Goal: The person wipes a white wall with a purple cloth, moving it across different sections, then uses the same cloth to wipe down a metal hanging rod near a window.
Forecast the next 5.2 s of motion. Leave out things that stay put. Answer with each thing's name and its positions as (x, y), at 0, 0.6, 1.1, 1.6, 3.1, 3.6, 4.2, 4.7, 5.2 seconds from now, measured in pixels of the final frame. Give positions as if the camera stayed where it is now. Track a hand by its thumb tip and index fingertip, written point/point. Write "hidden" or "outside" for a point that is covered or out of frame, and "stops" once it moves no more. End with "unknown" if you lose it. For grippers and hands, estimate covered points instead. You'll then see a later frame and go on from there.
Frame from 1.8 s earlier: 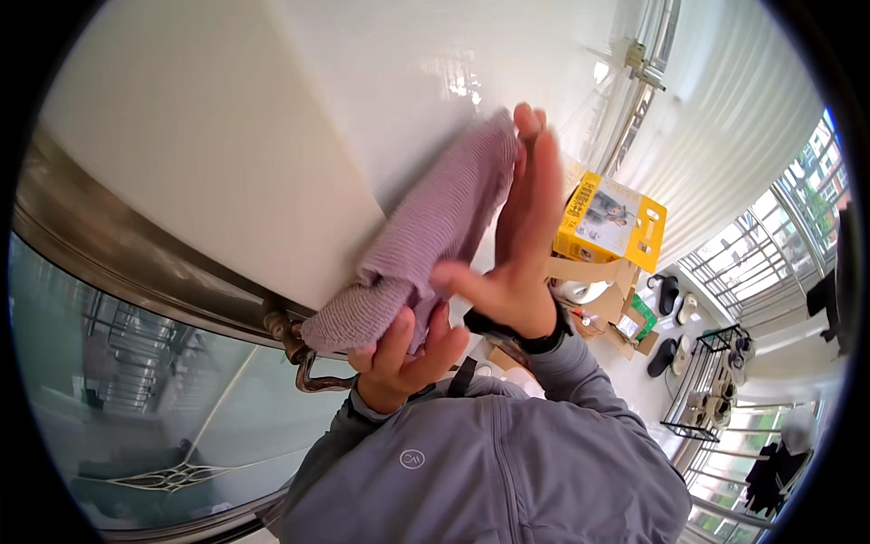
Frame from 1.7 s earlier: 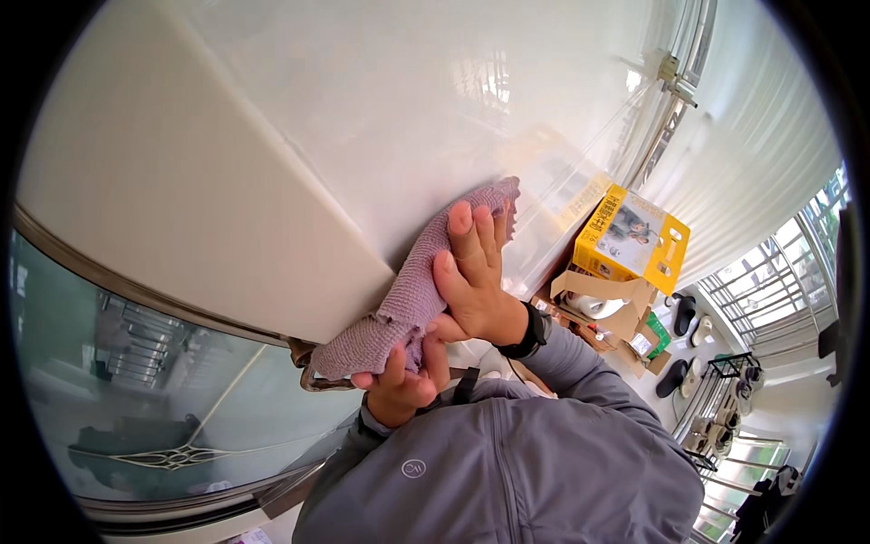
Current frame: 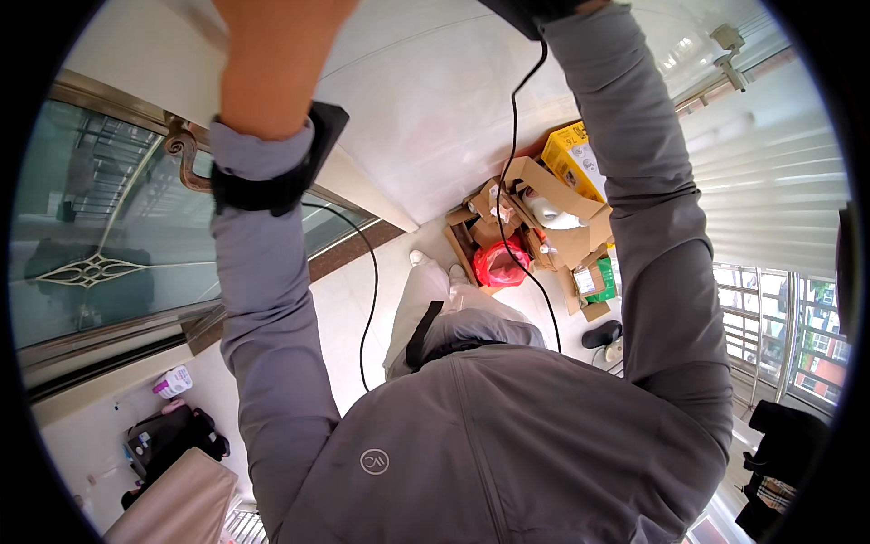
purple cloth: hidden hidden hidden (418, 101) (321, 123) (262, 79) (469, 249) (513, 349) (516, 337)

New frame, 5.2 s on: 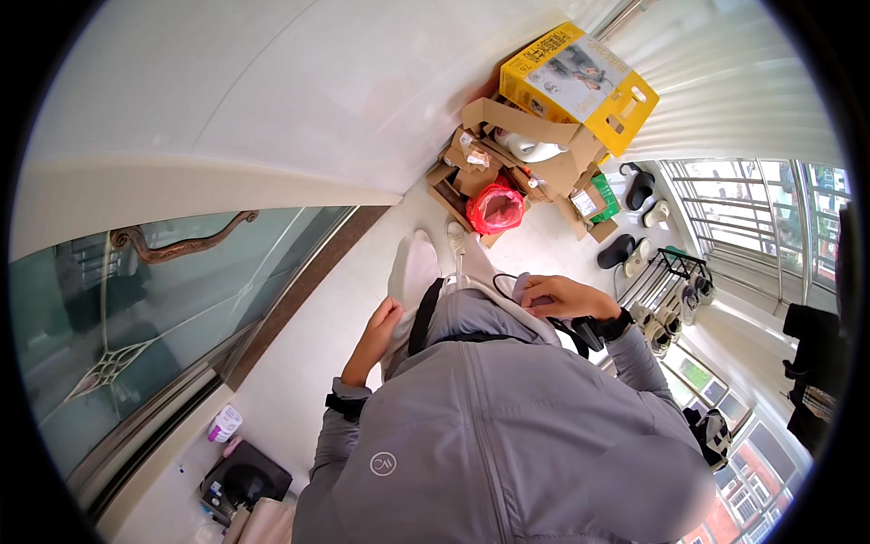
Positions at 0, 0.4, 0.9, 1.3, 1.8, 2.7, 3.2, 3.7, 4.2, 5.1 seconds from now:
purple cloth: (525, 290) (536, 243) (445, 199) hidden (267, 15) hidden hidden hidden hidden hidden
left hand: (397, 311)/(398, 315) (384, 259)/(384, 244) (385, 226)/(378, 205) (99, 146)/(47, 139) (329, 73)/(247, 47) unknown
right hand: (533, 314)/(528, 309) (540, 269)/(529, 259) (431, 245)/(407, 238) unknown

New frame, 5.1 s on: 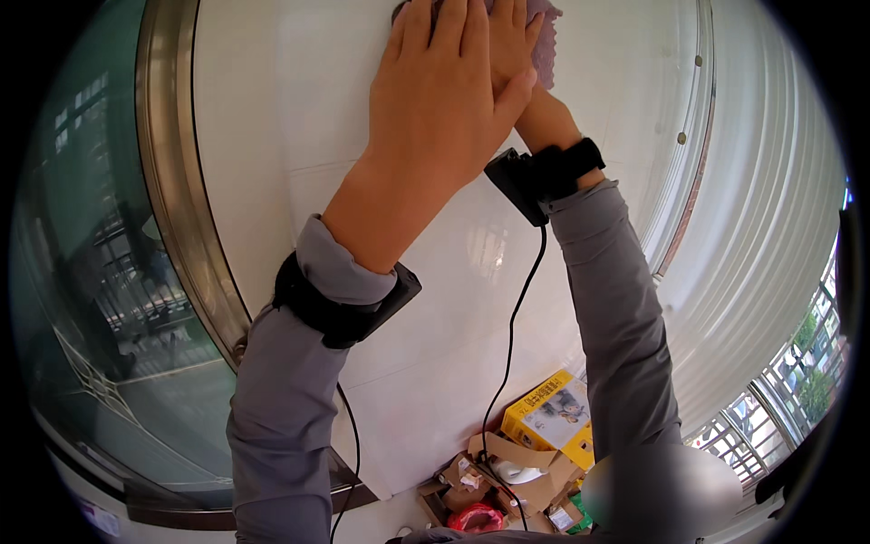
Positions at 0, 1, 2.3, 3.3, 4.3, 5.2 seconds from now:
purple cloth: (503, 27) (398, 366) (322, 392) (247, 248) (341, 429) (417, 297)
left hand: (523, 72)/outside (382, 386)/(351, 349) (329, 391)/(275, 374) (267, 286)/(224, 241) (334, 436)/(300, 422) (438, 319)/(430, 282)
right hand: (434, 21)/outside (401, 376)/(392, 361) (319, 416)/(326, 379) (250, 330)/(233, 247) (358, 452)/(349, 423) (447, 318)/(451, 281)

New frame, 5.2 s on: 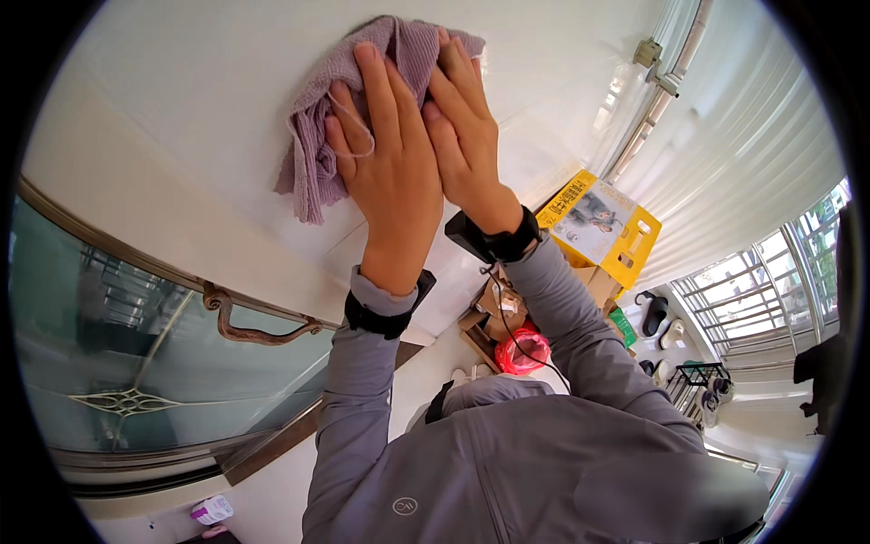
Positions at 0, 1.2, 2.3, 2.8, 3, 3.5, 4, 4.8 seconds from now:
purple cloth: (378, 106) (544, 129) (501, 331) (618, 445) (664, 435) (677, 402) (726, 315) (782, 293)
left hand: (418, 126)/(390, 80) (554, 154)/(567, 122) (488, 357)/(491, 323) (622, 405)/(642, 405) (647, 420)/(660, 420) (673, 384)/(678, 379) (717, 301)/(724, 296) (778, 278)/(785, 276)
right hand: (429, 122)/(421, 71) (553, 149)/(552, 138) (496, 357)/(502, 347) (621, 452)/(626, 446) (659, 460)/(666, 447) (683, 406)/(681, 399) (728, 327)/(727, 321) (786, 304)/(788, 299)

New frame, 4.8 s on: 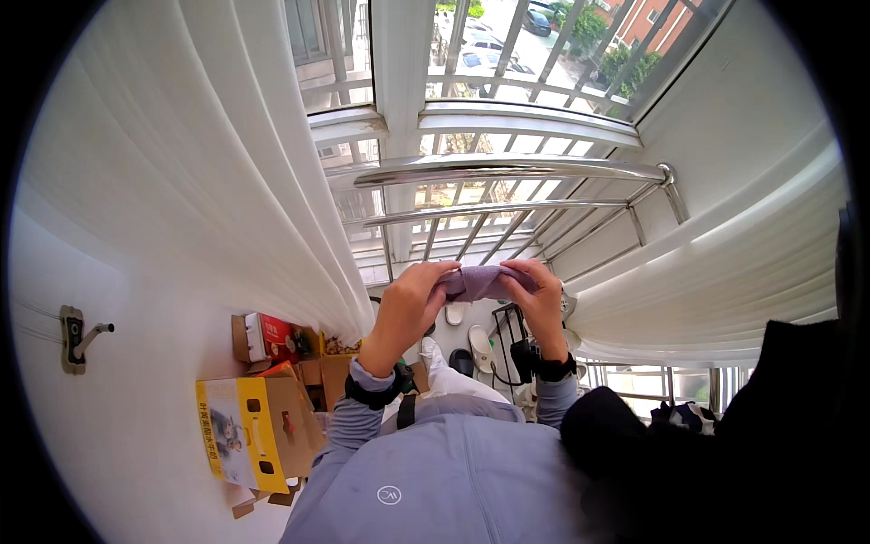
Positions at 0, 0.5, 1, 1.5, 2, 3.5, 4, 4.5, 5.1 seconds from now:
purple cloth: (478, 283) (501, 171) (400, 177) (360, 191) (566, 169) (528, 167) (324, 191) (233, 213) (194, 219)
left hand: (442, 284)/(455, 264) (471, 139)/(471, 126) (348, 161)/(350, 161) (318, 164)/(319, 167) (579, 164)/(567, 154) (505, 158)/(494, 163) (269, 175)/(272, 183) (176, 199)/(188, 206) (142, 214)/(154, 211)
right hand: (507, 276)/(507, 262) (494, 156)/(493, 147) (345, 183)/(347, 171) (307, 197)/(308, 179) (551, 164)/(555, 159) (495, 155)/(498, 158) (272, 189)/(276, 179) (194, 232)/(193, 210) (159, 238)/(154, 216)

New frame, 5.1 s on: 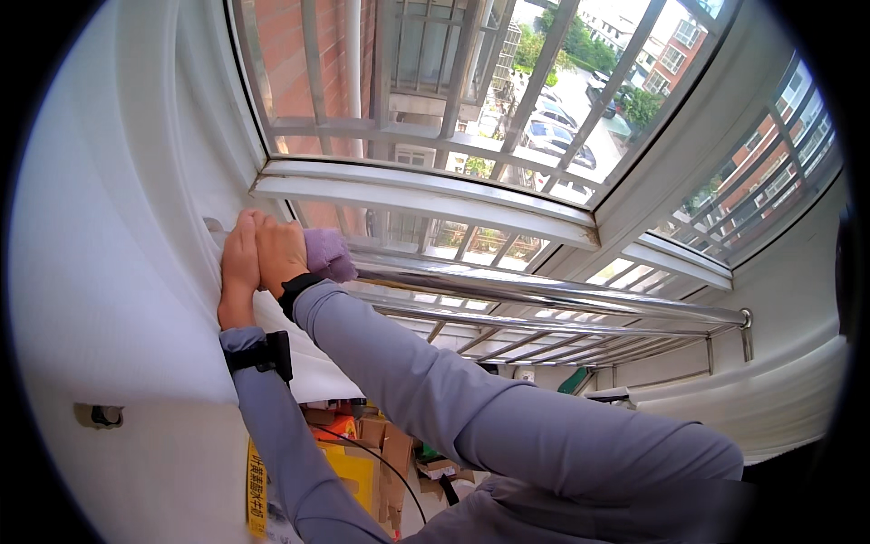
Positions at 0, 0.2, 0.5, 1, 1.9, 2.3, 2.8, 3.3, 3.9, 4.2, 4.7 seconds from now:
purple cloth: (322, 254) (302, 253) (287, 247) (293, 235) (581, 295) (675, 310) (713, 312) (723, 314) (606, 303) (618, 304) (677, 311)
left hand: (244, 218)/(259, 218) (227, 219)/(242, 217) (214, 214)/(228, 211) (218, 207)/(230, 202) (562, 257)/(540, 259) (671, 290)/(656, 280) (726, 311)/(719, 297) (724, 320)/(714, 296) (588, 329)/(575, 266) (584, 335)/(594, 273) (651, 321)/(656, 299)
right hand: (256, 258)/(257, 226) (242, 258)/(241, 225) (231, 255)/(230, 219) (230, 248)/(230, 214) (522, 282)/(529, 263) (644, 298)/(652, 285) (703, 307)/(704, 307) (712, 298)/(711, 301) (571, 283)/(576, 277) (593, 307)/(597, 282) (662, 322)/(666, 295)

